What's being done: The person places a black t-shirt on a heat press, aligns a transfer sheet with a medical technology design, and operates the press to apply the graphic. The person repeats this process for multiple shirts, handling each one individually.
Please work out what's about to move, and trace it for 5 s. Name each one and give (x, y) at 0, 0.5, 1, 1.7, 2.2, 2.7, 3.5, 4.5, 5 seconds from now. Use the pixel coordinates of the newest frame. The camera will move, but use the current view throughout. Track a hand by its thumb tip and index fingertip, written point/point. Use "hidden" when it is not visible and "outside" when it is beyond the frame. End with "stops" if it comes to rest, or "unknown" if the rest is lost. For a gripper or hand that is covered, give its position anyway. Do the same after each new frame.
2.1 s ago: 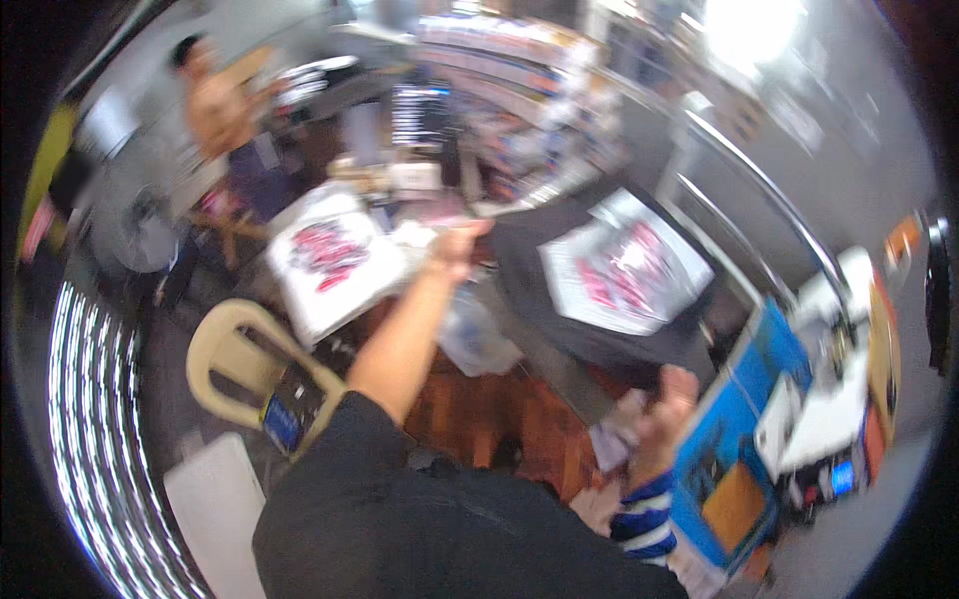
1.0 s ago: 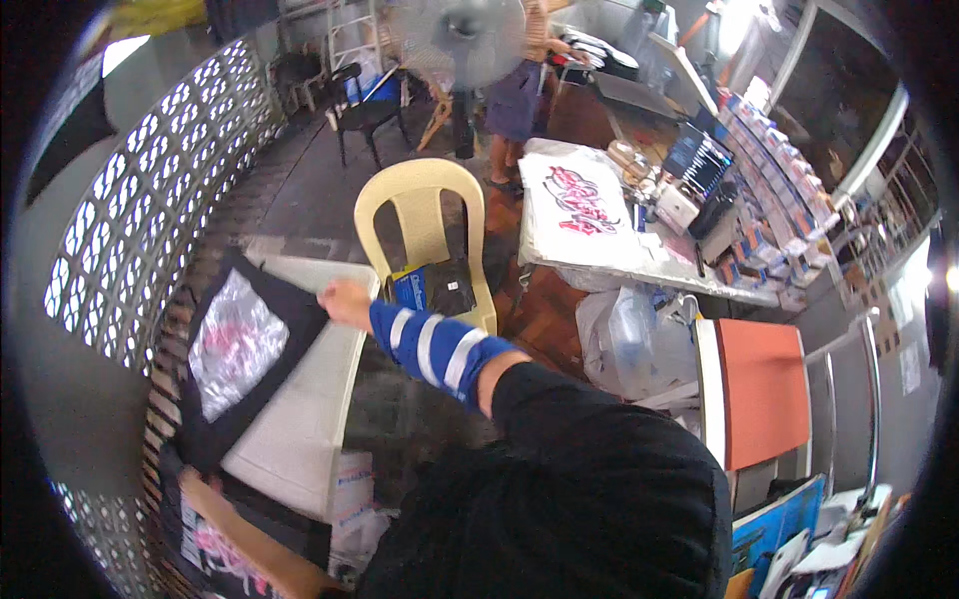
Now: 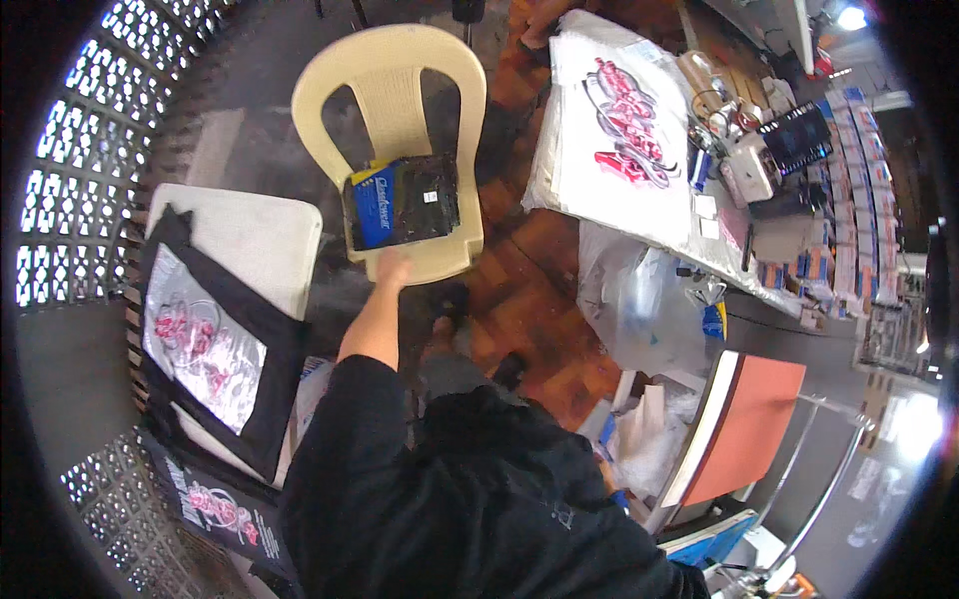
plain black t-shirt: (412, 199) (431, 211) (563, 375) (543, 505) (590, 487) (592, 452) (593, 462) (576, 334) (615, 356)
clear plastic shirt bag with blue label: (390, 205) (411, 212) (587, 387) (551, 518) (597, 497) (602, 460) (589, 483) (656, 310) (638, 338)
left hand: (406, 253)/(393, 250) (414, 238)/(421, 237) (559, 370)/(581, 345) (549, 506)/(547, 497) (602, 487)/(605, 483) (609, 425)/(615, 423) (612, 434)/(629, 446) (562, 304)/(569, 292) (624, 342)/(625, 334)
right hand: (578, 460)/(579, 453) (522, 331)/(517, 339) (560, 390)/(559, 368) (538, 514)/(554, 503) (578, 500)/(589, 487) (595, 477)/(600, 477) (564, 493)/(578, 484) (671, 334)/(659, 330) (653, 342)/(651, 335)

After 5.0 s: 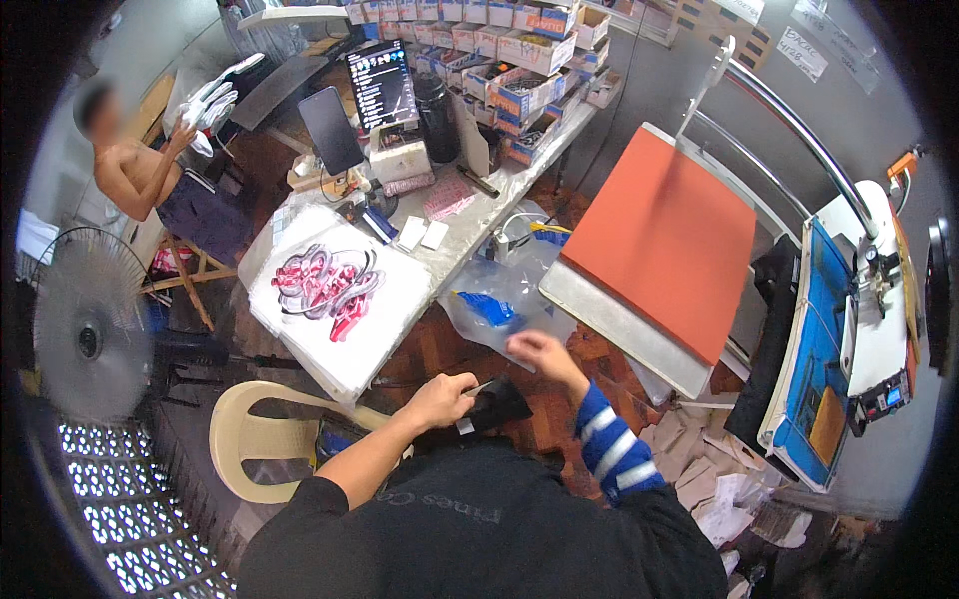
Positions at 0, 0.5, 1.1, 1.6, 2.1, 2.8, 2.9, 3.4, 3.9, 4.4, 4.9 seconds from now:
plain black t-shirt: (491, 404) (581, 433) (607, 479) (632, 488) (611, 422) (673, 315) (664, 327) (692, 270) (636, 282) (642, 266) (647, 274)
cardboard shirt insert: hidden hidden (642, 486) (708, 556) hidden hidden hidden hidden hidden hidden hidden
left hand: (477, 396)/(476, 387) (556, 424)/(578, 420) (601, 475)/(610, 463) (646, 504)/(650, 490) (569, 367)/(585, 356) (595, 197)/(592, 202) (591, 199)/(587, 204) (521, 79)/(500, 93) (603, 136)/(594, 137) (628, 114)/(622, 114) (678, 208)/(685, 185)
right hand: (510, 349)/(507, 343) (622, 437)/(625, 426) (632, 504)/(641, 513) (627, 529)/(652, 515) (688, 471)/(689, 465) (784, 380)/(784, 367) (785, 375)/(782, 363) (867, 366)/(860, 379) (760, 249)/(754, 254) (767, 212)/(763, 217) (688, 217)/(707, 205)

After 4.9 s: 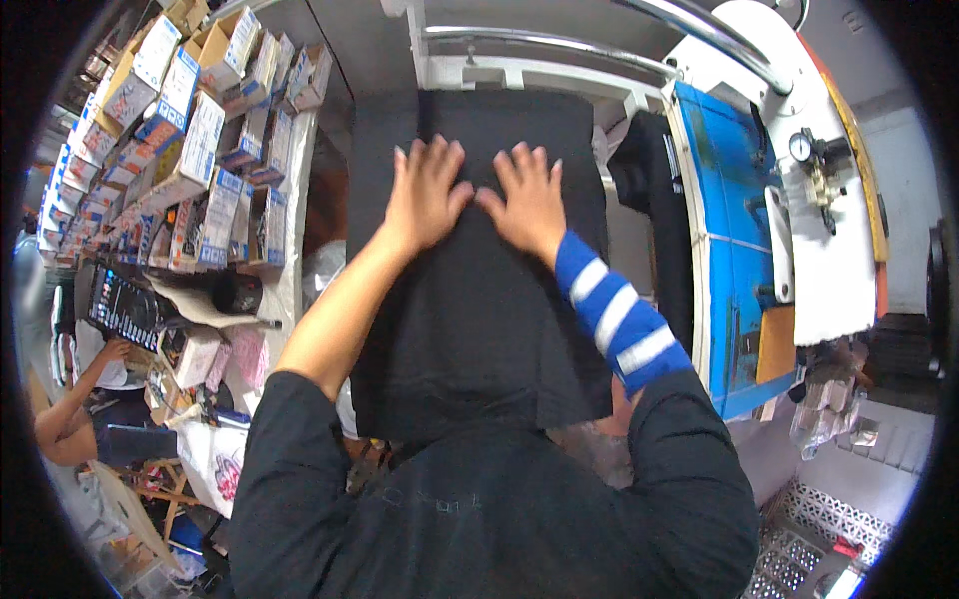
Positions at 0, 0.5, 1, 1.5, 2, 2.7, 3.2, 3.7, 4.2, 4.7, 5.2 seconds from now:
plain black t-shirt: (479, 270) (480, 266) (477, 257) (480, 261) (476, 266) (480, 278) (480, 268) (476, 258) (470, 257) (468, 248) (477, 247)
left hand: (465, 193)/(459, 154) (343, 335)/(338, 321) (342, 350)/(343, 352) (337, 354)/(349, 352) (335, 357)/(340, 357) (410, 350)/(402, 324) (416, 450)/(442, 434) (338, 201)/(369, 210) (355, 166)/(345, 164) (342, 141)/(347, 154) (340, 133)/(339, 151)
right hand: (486, 194)/(505, 154) (604, 330)/(603, 313) (613, 341)/(608, 343) (629, 338)/(617, 341) (617, 342)/(604, 344) (556, 341)/(571, 321) (545, 444)/(535, 428) (607, 202)/(572, 213) (599, 143)/(614, 140) (593, 138)/(591, 156) (615, 131)/(611, 153)

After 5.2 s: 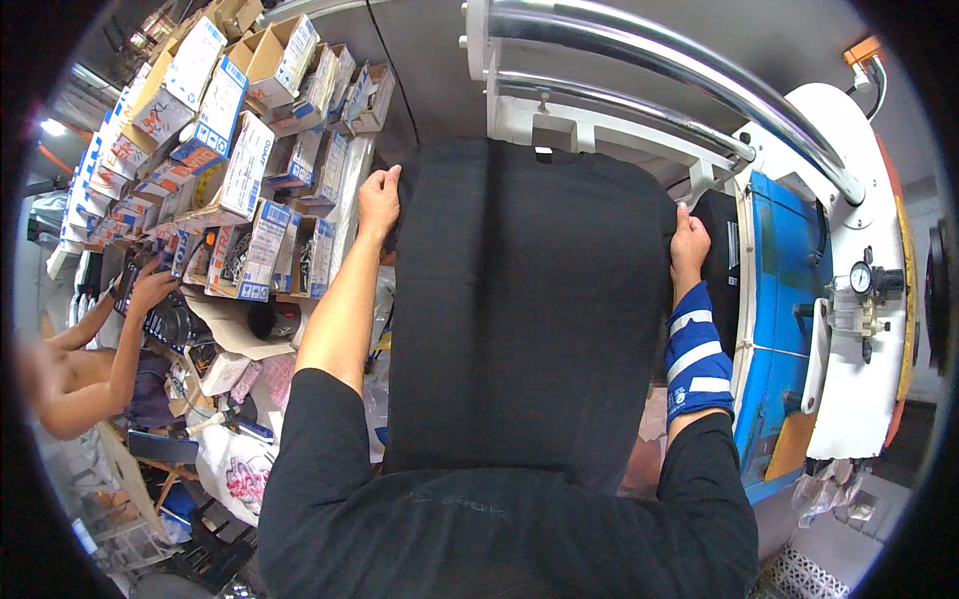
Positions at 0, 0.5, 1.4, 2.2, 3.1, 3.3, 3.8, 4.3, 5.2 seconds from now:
plain black t-shirt: (524, 307) (524, 313) (521, 314) (524, 328) (524, 310) stops
black pen-like tool: (295, 354) (295, 354) (295, 354) (295, 354) (295, 354) (295, 354) (293, 376) (266, 321) (223, 178)
left hand: (397, 168)/(395, 186) (530, 194)/(532, 171) (382, 256)/(391, 261) (378, 400)/(381, 390) (401, 413)/(393, 396) (500, 470)/(514, 454) (309, 370)/(308, 361) (267, 346)/(257, 336) (228, 178)/(224, 166)
right hand: (679, 205)/(671, 227) (539, 198)/(556, 174) (646, 296)/(640, 298) (635, 399)/(625, 390) (632, 421)/(649, 408) (535, 463)/(529, 443) (576, 458)/(576, 450) (587, 467)/(589, 461) (590, 469)/(593, 463)

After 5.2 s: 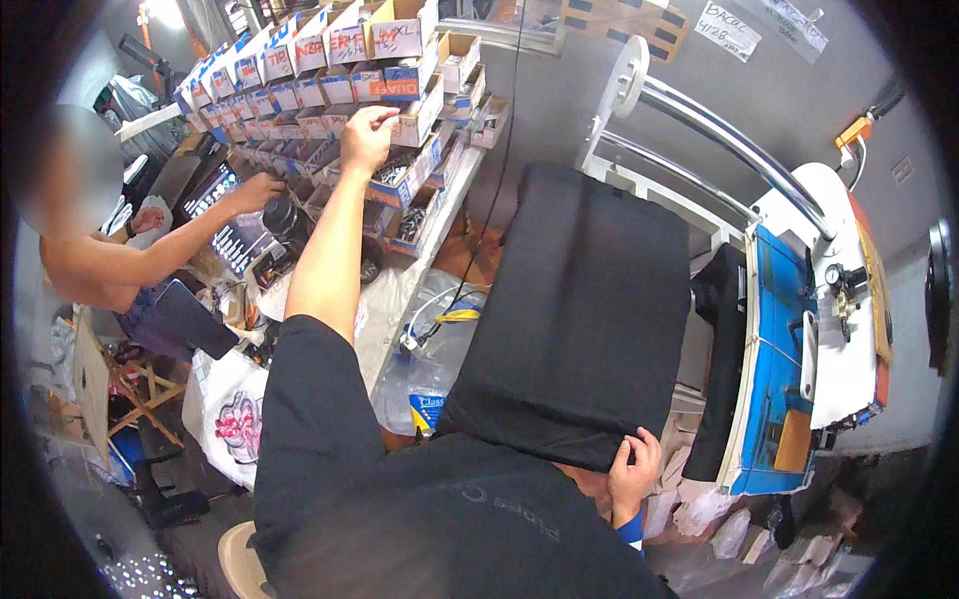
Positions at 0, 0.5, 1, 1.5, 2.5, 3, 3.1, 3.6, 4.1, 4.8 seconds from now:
small pink text transfer: hidden hidden (357, 316) (357, 303) (584, 367) (650, 293) (648, 275) (645, 267) (645, 258) (645, 258)
left hand: (393, 120)/(391, 111) (412, 107)/(407, 105) (347, 325)/(342, 321) (357, 305)/(336, 297) (555, 367)/(556, 363) (617, 212)/(633, 210) (629, 215)/(644, 215) (618, 233)/(625, 227) (625, 278)/(630, 254) (615, 255)/(621, 237)
right hand: (625, 446)/(628, 441) (621, 433)/(623, 428) (633, 418)/(634, 412) (611, 417)/(612, 411) (605, 372)/(602, 367) (664, 294)/(664, 291) (661, 276)/(663, 274) (676, 279)/(692, 269) (640, 284)/(655, 267) (644, 287)/(659, 270)

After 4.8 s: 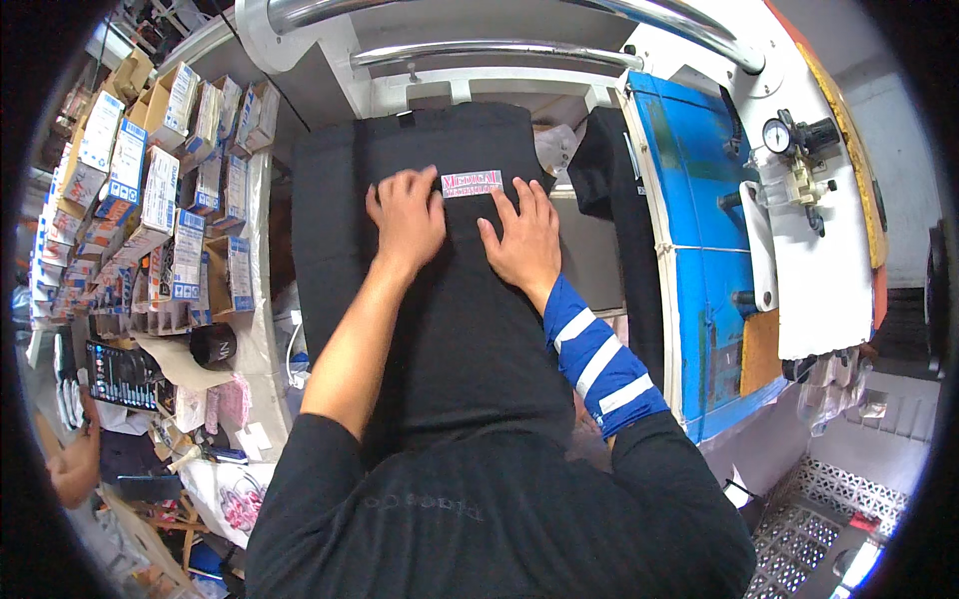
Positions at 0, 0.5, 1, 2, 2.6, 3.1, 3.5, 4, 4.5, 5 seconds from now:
blue and white heat press head: (754, 247) (754, 247) (754, 247) (754, 247) (754, 247) (752, 241) (729, 249) (577, 295) (478, 270) (470, 301)
left hand: (432, 199)/(432, 172) (415, 150)/(423, 137) (448, 220)/(441, 192) (447, 221)/(441, 194) (426, 191)/(426, 181) (443, 208)/(436, 186) (443, 202)/(435, 179) (295, 409)/(286, 396) (383, 468)/(381, 460) (540, 460)/(533, 455)
right hand: (485, 223)/(499, 190) (484, 223)/(499, 189) (487, 221)/(498, 189) (489, 222)/(500, 190) (534, 184)/(543, 176) (796, 345)/(798, 339) (781, 342)/(775, 349) (614, 423)/(748, 399) (563, 417)/(659, 385) (673, 335)/(679, 330)

